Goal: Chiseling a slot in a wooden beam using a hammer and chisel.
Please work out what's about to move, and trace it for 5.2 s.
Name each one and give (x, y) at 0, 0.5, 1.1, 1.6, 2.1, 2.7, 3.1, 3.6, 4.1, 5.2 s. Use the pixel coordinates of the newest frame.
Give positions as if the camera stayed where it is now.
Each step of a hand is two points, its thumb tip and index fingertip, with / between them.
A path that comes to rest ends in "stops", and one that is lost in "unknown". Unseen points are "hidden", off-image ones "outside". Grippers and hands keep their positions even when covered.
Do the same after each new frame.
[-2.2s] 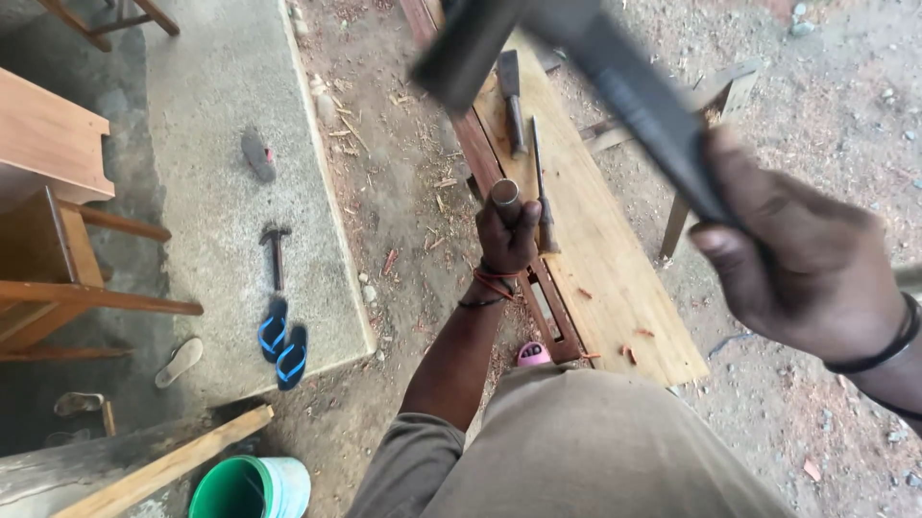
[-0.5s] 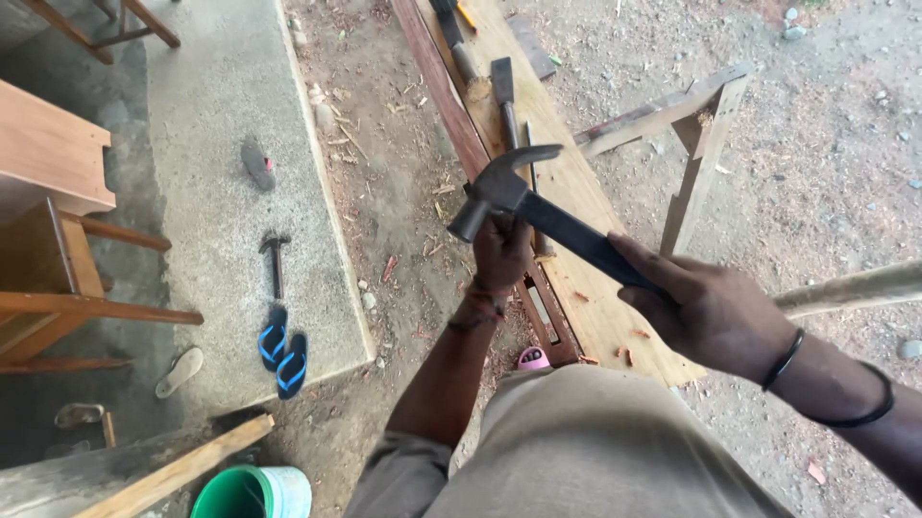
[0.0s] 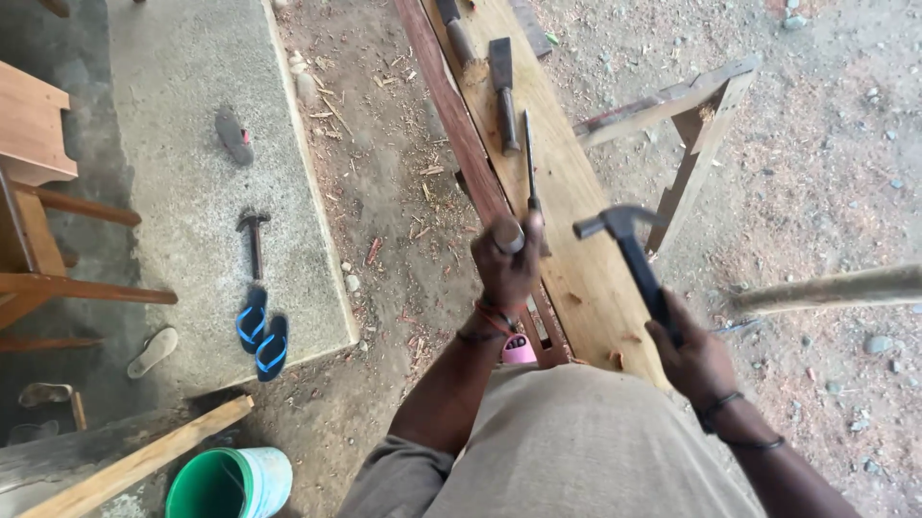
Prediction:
narrow chisel with dark metal-capped handle: (509, 245) (476, 184) (471, 186) (463, 177) (464, 176) (466, 177) (468, 177) (470, 175) (470, 174) (488, 164)
left hand: (536, 216)/(534, 242) (505, 165)/(504, 200) (435, 147)/(466, 167) (425, 146)/(464, 162) (431, 149)/(468, 166) (432, 149)/(469, 165) (433, 150)/(470, 167) (438, 150)/(473, 163) (437, 149)/(471, 164) (512, 149)/(513, 159)

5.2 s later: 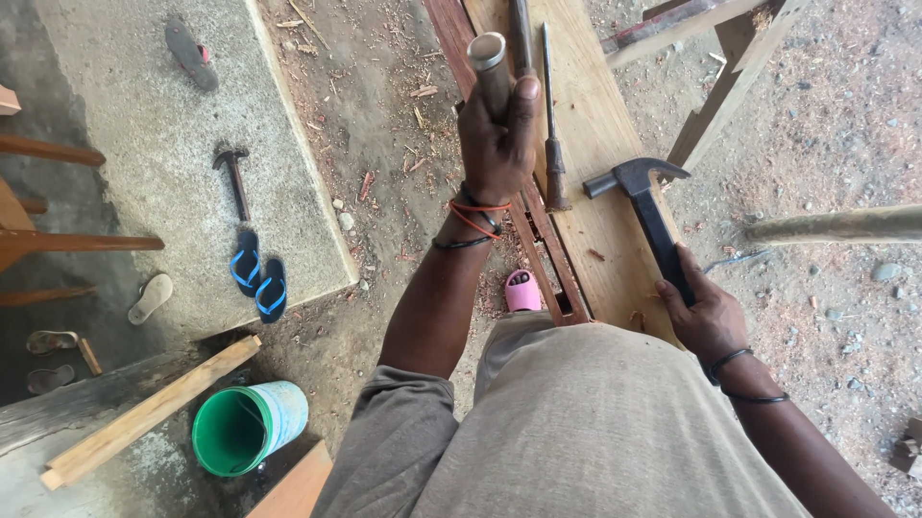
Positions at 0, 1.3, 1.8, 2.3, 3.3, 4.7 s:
claw hammer with black handle: (655, 230) (646, 188) (613, 205) (613, 208) (740, 140) (623, 204)
narrow chisel with dark metal-capped handle: (498, 101) (506, 143) (510, 157) (517, 161) stops
left hand: (530, 82)/(529, 93) (543, 136)/(529, 166) (547, 145)/(534, 171) (552, 152)/(544, 169) (549, 152)/(541, 174) (550, 166)/(543, 155)
right hand: (660, 286)/(681, 244) (710, 295)/(739, 187) (665, 294)/(668, 186) (670, 287)/(675, 196) (723, 280)/(815, 187) (669, 304)/(680, 210)

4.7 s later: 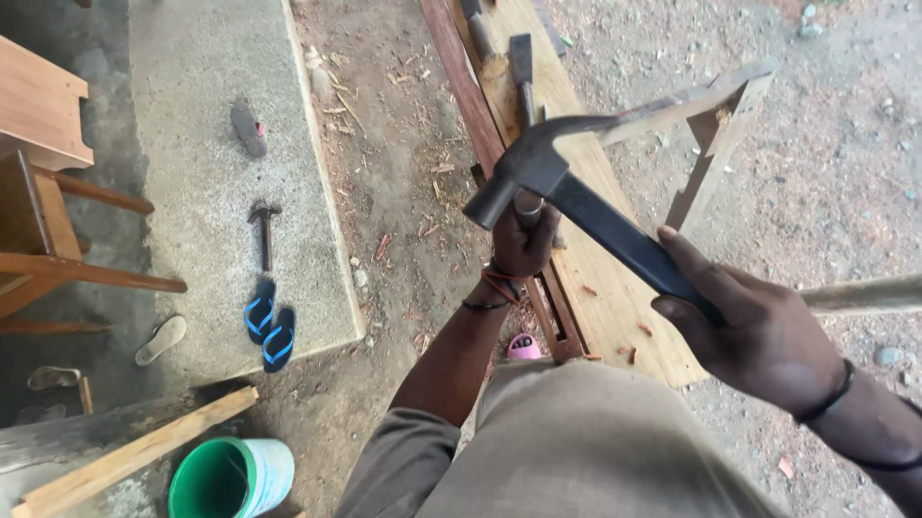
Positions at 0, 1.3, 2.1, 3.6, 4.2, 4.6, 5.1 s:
claw hammer with black handle: (612, 233) (659, 287) (659, 301) (664, 346) stops
narrow chisel with dark metal-capped handle: (529, 216) (493, 159) (568, 185) (578, 201) stops
left hand: (554, 216)/(549, 208) (478, 131)/(499, 155) (586, 191)/(571, 185) (570, 316)/(524, 267) (552, 280)/(514, 245) (531, 143)/(522, 127) (503, 92)/(500, 85)
right hand: (659, 321)/(660, 239) (667, 336)/(685, 301) (666, 349)/(683, 317) (681, 320)/(646, 339) (690, 328)/(649, 345) (680, 365)/(676, 362) (688, 378)/(684, 366)

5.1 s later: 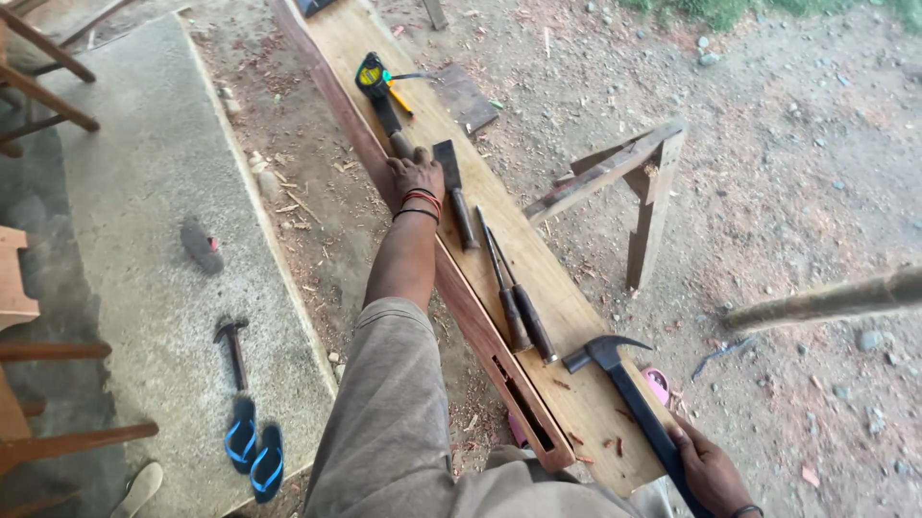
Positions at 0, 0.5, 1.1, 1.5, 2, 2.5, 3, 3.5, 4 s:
claw hammer with black handle: (643, 410) (643, 410) (642, 408) (640, 395) (637, 398) (620, 390) (614, 376) stops
wide chisel with frayed wooden handle: (401, 141) (403, 149) (272, 249) (327, 394) (415, 388) (458, 390) (436, 358) (445, 350) (444, 350)
left hand: (430, 170)/(427, 162) (422, 153)/(423, 143) (196, 228)/(183, 206) (313, 348)/(301, 348) (428, 370)/(394, 334) (515, 355)/(501, 339) (503, 332)/(487, 325) (506, 327)/(493, 321) (505, 326)/(493, 319)
right hand: (677, 431)/(671, 414) (671, 425)/(665, 410) (663, 406)/(659, 393) (652, 411)/(655, 388) (640, 435)/(660, 392) (637, 424)/(661, 389) (639, 415)/(667, 387) stops

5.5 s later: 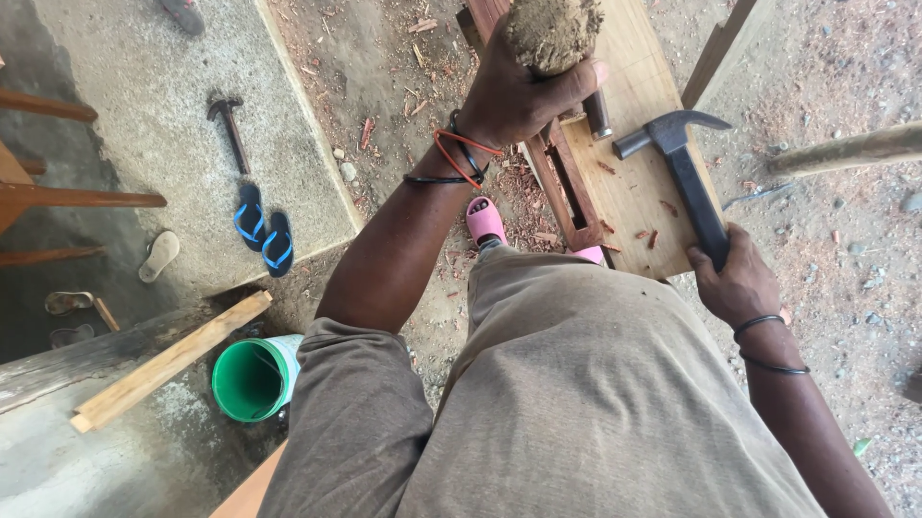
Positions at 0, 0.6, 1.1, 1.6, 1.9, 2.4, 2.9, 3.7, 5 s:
claw hammer with black handle: (696, 194) (699, 194) (700, 195) (704, 195) (765, 136) (700, 131) (693, 147) (698, 148) (693, 160)
wide chisel with frayed wooden handle: (550, 50) (557, 57) (562, 67) (564, 76) (546, 80) (545, 96) (538, 105) (531, 97) (520, 107)
left hand: (598, 69)/(584, 65) (602, 81)/(589, 62) (605, 91)/(596, 67) (605, 108)/(599, 88) (595, 111)/(587, 82) (579, 112)/(581, 57) (581, 116)/(577, 39) (577, 117)/(578, 90) (570, 124)/(575, 96)
right hand: (693, 251)/(730, 226) (694, 253)/(733, 228) (694, 250)/(731, 229) (705, 247)/(735, 229) (758, 214)/(779, 220) (744, 222)/(786, 170) (752, 246)/(783, 173) (743, 255)/(790, 185) (727, 272)/(777, 194)

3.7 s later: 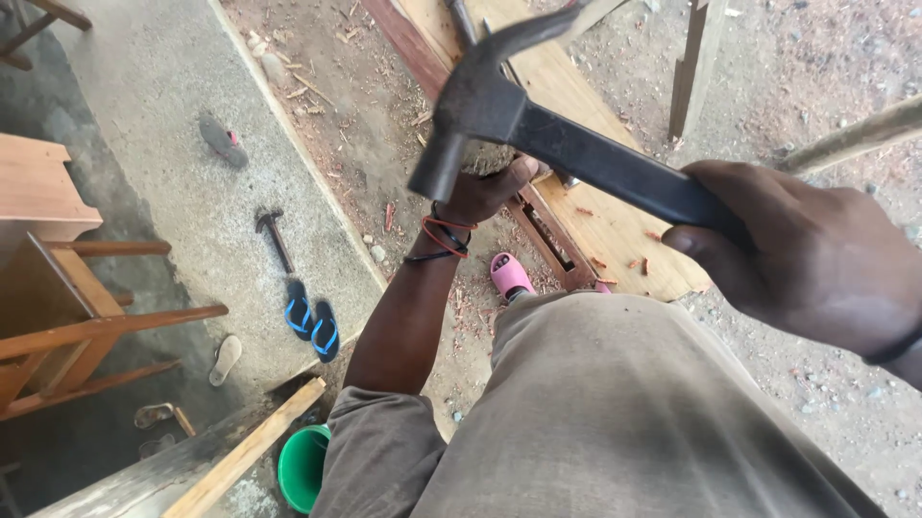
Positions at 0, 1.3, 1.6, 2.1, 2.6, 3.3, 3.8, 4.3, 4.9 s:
claw hammer with black handle: (612, 168) (609, 179) (603, 181) (627, 153) (604, 175) (609, 176) (605, 191) (586, 199) (590, 201)
wide chisel with frayed wooden handle: (487, 158) (483, 168) (488, 169) (488, 159) (486, 166) (486, 169) (488, 175) (485, 184) (490, 184)
left hand: (529, 165)/(524, 144) (528, 172)/(526, 149) (529, 171)/(527, 155) (534, 171)/(526, 170) (527, 174)/(526, 155) (528, 179)/(526, 158) (527, 182)/(523, 152) stops
right hand: (677, 247)/(699, 179) (666, 265)/(689, 190) (667, 253)/(691, 186) (684, 263)/(714, 186) (661, 270)/(684, 197) (676, 273)/(704, 198) (649, 263)/(674, 212) (643, 269)/(662, 211) (644, 274)/(661, 217)

